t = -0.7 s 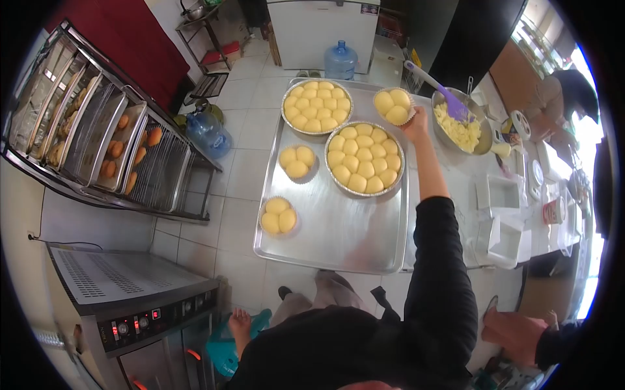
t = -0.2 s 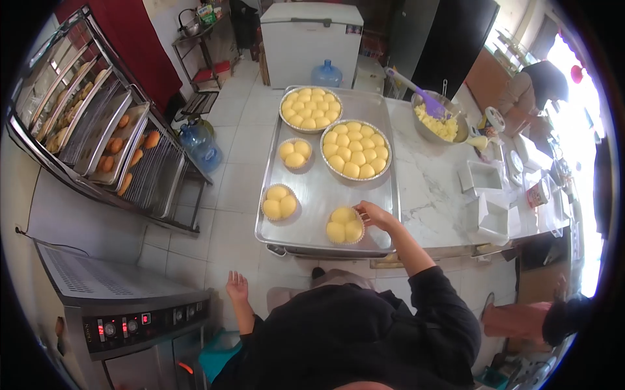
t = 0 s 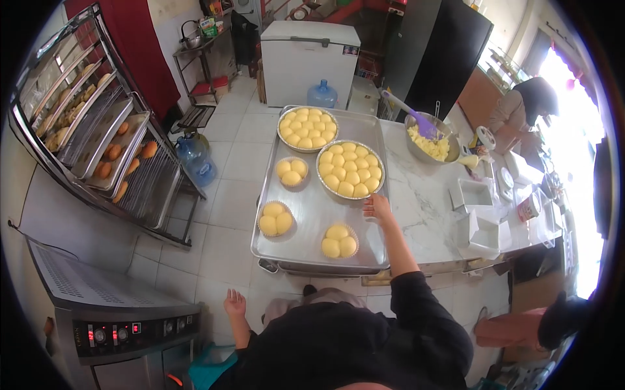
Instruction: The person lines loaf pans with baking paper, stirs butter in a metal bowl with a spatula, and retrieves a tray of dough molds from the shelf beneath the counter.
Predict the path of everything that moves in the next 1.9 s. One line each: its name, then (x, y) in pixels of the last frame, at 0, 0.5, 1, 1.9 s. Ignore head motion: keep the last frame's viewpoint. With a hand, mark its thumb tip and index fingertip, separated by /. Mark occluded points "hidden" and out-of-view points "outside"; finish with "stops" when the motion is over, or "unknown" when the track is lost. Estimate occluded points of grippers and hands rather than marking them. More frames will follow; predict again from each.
left hand: (227, 294)/(227, 288) (206, 307)/(209, 302) (129, 239)/(134, 233) (189, 104)/(181, 92)
right hand: (371, 194)/(366, 199) (384, 206)/(389, 206) (127, 268)/(128, 246) (221, 61)/(261, 52)

